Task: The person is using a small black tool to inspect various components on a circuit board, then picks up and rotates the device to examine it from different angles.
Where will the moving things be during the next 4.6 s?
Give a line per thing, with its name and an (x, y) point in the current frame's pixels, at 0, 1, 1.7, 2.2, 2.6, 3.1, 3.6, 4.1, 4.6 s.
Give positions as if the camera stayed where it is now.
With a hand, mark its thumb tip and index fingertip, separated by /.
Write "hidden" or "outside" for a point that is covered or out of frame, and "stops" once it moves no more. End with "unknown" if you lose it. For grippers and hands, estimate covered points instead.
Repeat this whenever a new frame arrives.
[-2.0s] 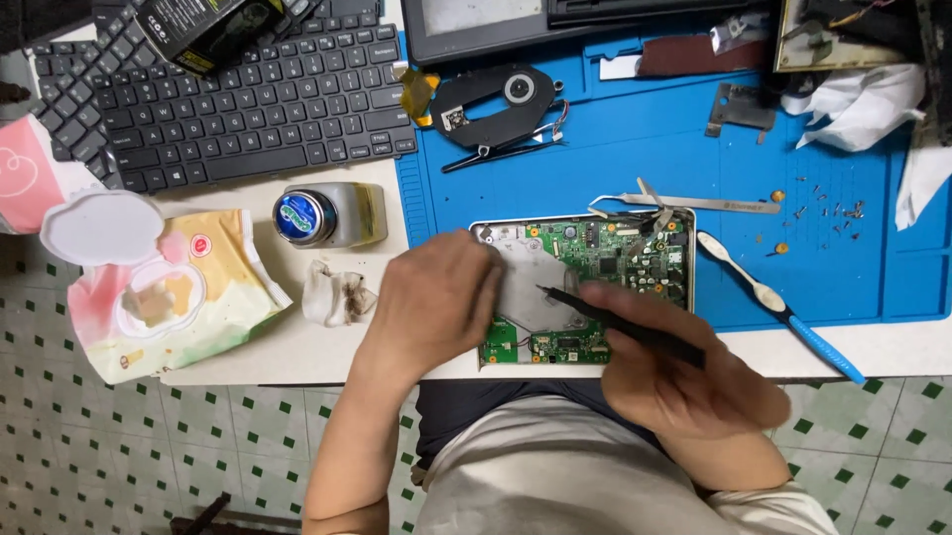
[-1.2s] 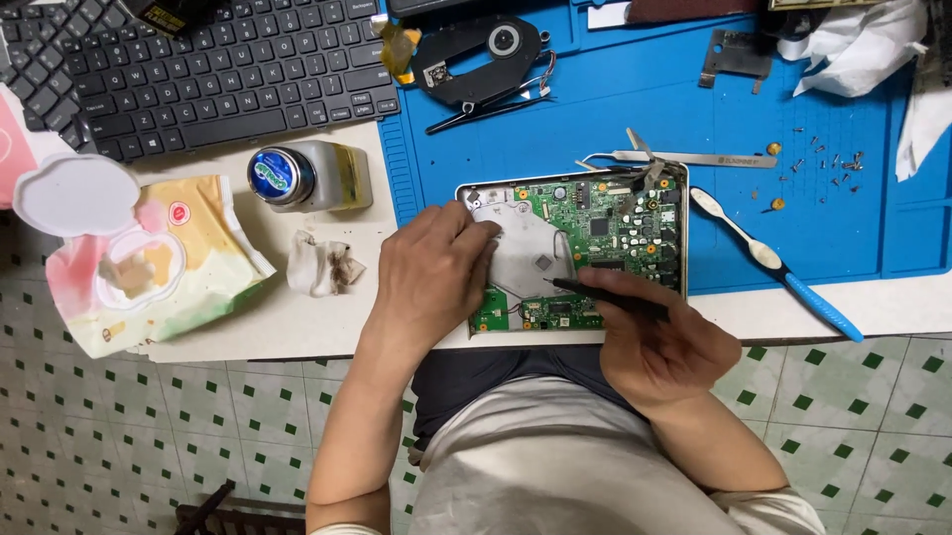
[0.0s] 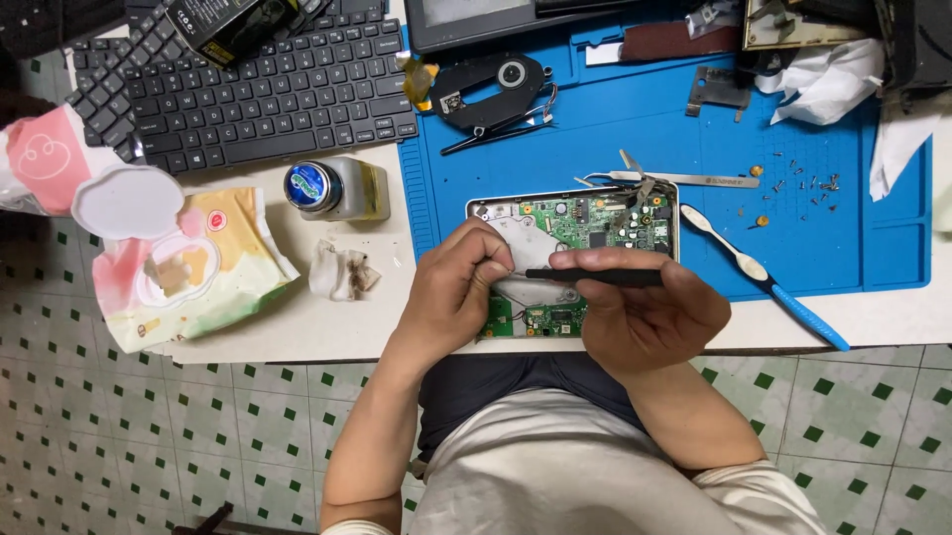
black precision screwdriver: (592, 276) (589, 262) (602, 261) (602, 277) (605, 297) (596, 302) (597, 293) (585, 284) (586, 273)
right hand: (596, 285)/(678, 264) (590, 268)/(662, 250) (587, 268)/(690, 246) (579, 288)/(695, 259) (563, 296)/(578, 273) (568, 305)/(572, 291) (572, 293)/(578, 274) (567, 287)/(562, 271) (563, 277)/(562, 263)

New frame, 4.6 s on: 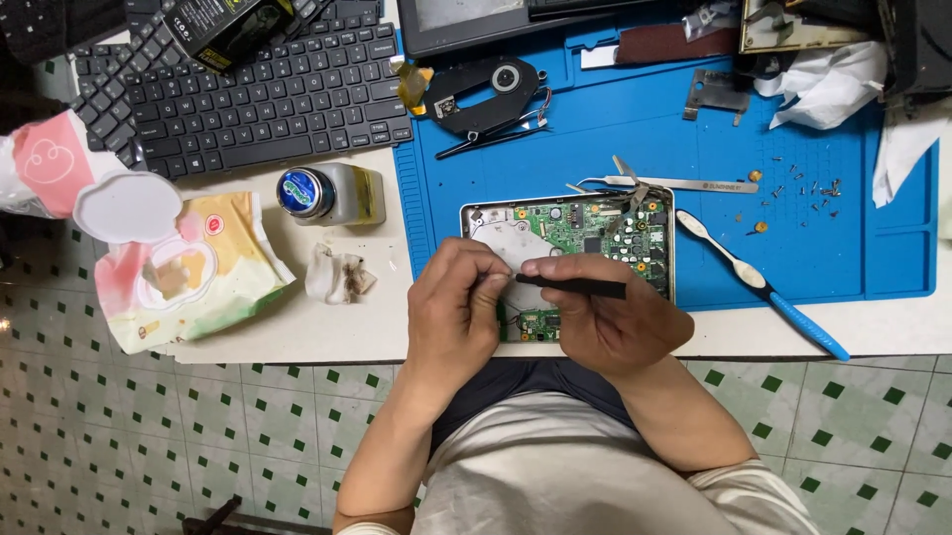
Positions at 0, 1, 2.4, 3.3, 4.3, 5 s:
black precision screwdriver: (571, 284) (546, 281) (496, 310) (491, 315) (477, 317) (468, 320)
left hand: (501, 265)/(506, 278) (472, 352)/(481, 340) (492, 364)/(478, 318) stops
right hand: (548, 287)/(548, 273) (508, 284)/(525, 264) (495, 314)/(502, 296) (481, 317)/(495, 309) (469, 321)/(476, 313) (461, 323)/(466, 309)

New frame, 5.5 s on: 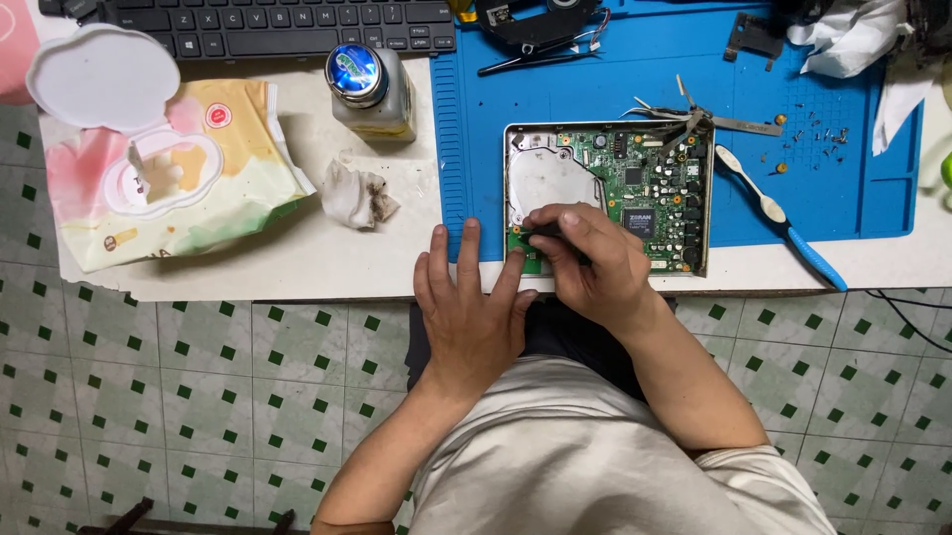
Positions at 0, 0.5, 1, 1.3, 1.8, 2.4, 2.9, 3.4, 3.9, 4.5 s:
black precision screwdriver: (544, 229) (528, 240) (527, 238) (526, 240) (523, 235) (530, 236) (524, 232) (525, 235) (534, 230) (754, 211)
right hand: (529, 233)/(555, 214) (523, 243)/(522, 234) (524, 240)/(533, 234) (516, 240)/(525, 236) (516, 239)/(526, 233) (517, 241)/(545, 234) (512, 236)/(537, 232) (513, 233)/(535, 234) (521, 231)/(546, 224) (713, 205)/(831, 206)

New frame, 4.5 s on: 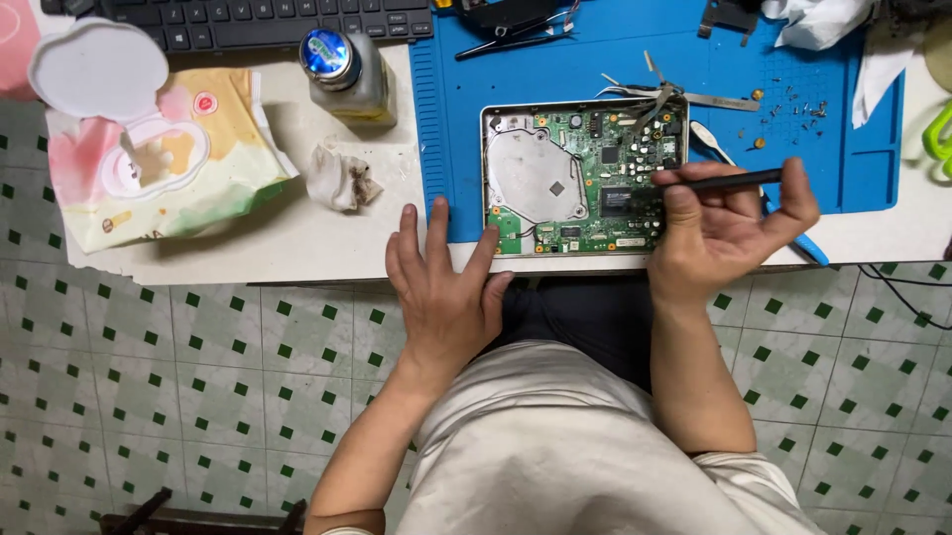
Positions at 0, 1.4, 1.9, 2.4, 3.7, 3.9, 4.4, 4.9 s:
black precision screwdriver: (717, 181) (671, 188) (676, 187) (675, 188) (664, 185) stops
left hand: (510, 269)/(495, 226) (507, 250)/(505, 209) (462, 85)/(466, 77) (459, 94)/(455, 80) (489, 201)/(491, 206) (496, 206)/(496, 206) (494, 197)/(496, 203) (488, 192)/(499, 213)
right hand: (679, 178)/(789, 172) (643, 195)/(726, 181) (646, 195)/(728, 184) (643, 196)/(730, 180) stops

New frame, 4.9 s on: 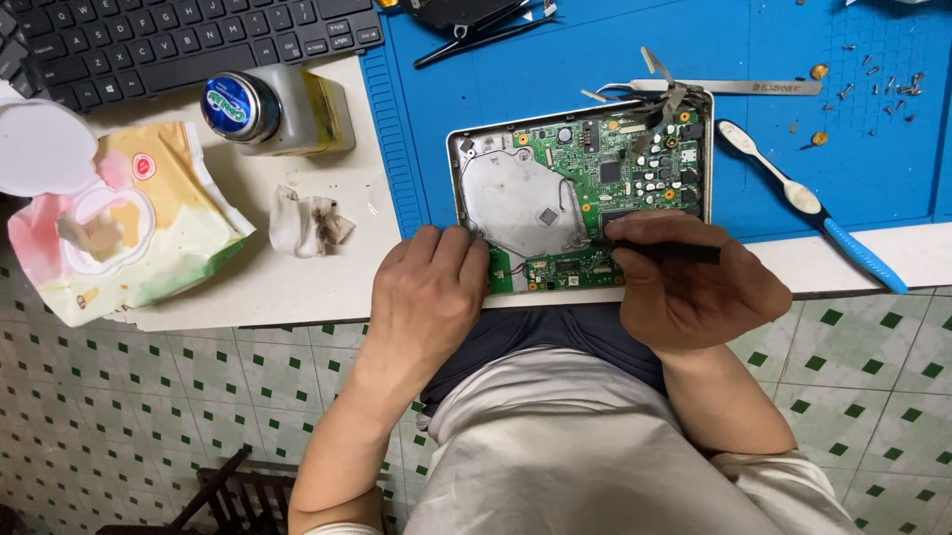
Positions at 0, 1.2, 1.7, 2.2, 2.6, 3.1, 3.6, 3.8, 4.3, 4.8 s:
black precision screwdriver: (662, 250) (656, 251) (617, 280) (530, 262) (526, 260) (519, 261) (522, 265) (522, 266) (530, 262) (586, 229)
left hand: (455, 240)/(469, 263) (458, 269)/(477, 262) (442, 291)/(455, 286) (449, 283)/(459, 274) (448, 281)/(455, 273) (447, 284)/(456, 273) (447, 288)/(454, 279) (446, 289)/(456, 280) (448, 289)/(454, 279) (490, 286)/(483, 263)
right hand: (629, 245)/(735, 260) (620, 251)/(741, 250) (588, 286)/(696, 278) (521, 262)/(582, 247) (513, 261)/(578, 246) (511, 261)/(574, 248) (515, 263)/(572, 256) (516, 264)/(573, 260) (521, 260)/(587, 250) (588, 231)/(673, 178)

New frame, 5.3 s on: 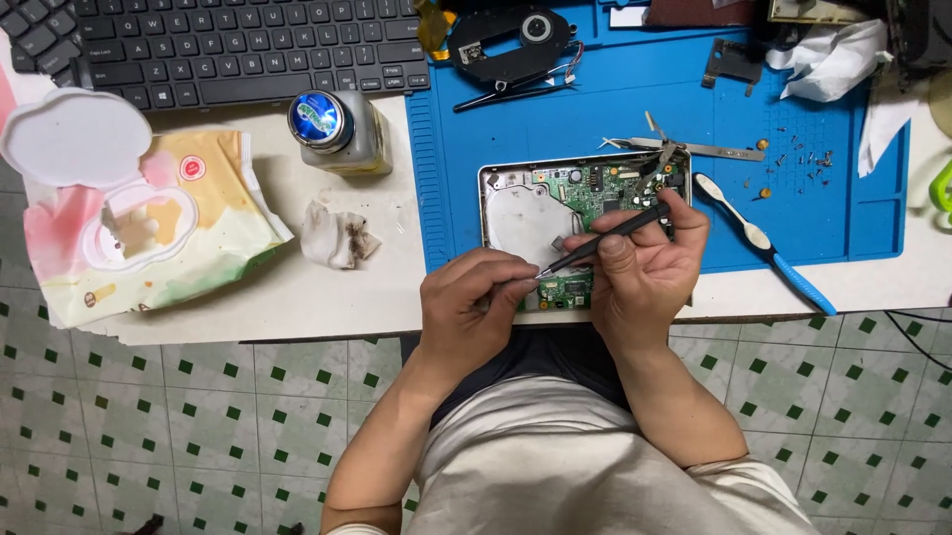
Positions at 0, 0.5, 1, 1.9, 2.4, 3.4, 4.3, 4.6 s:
black precision screwdriver: (605, 238) (611, 246) (623, 306) (606, 319) (582, 322) (574, 279) (533, 275) (524, 277)
left hand: (535, 272)/(539, 271) (529, 272)/(526, 280) (529, 283)/(520, 290) (525, 288)/(519, 299) (521, 293)/(516, 297) (518, 279)/(520, 273) (518, 334)/(500, 284) (522, 329)/(501, 282)
right hand: (609, 236)/(668, 197) (612, 248)/(689, 209) (604, 308)/(723, 308) (587, 313)/(697, 320) (562, 320)/(657, 334) (565, 286)/(636, 270) (526, 280)/(552, 263) (515, 280)/(541, 266)

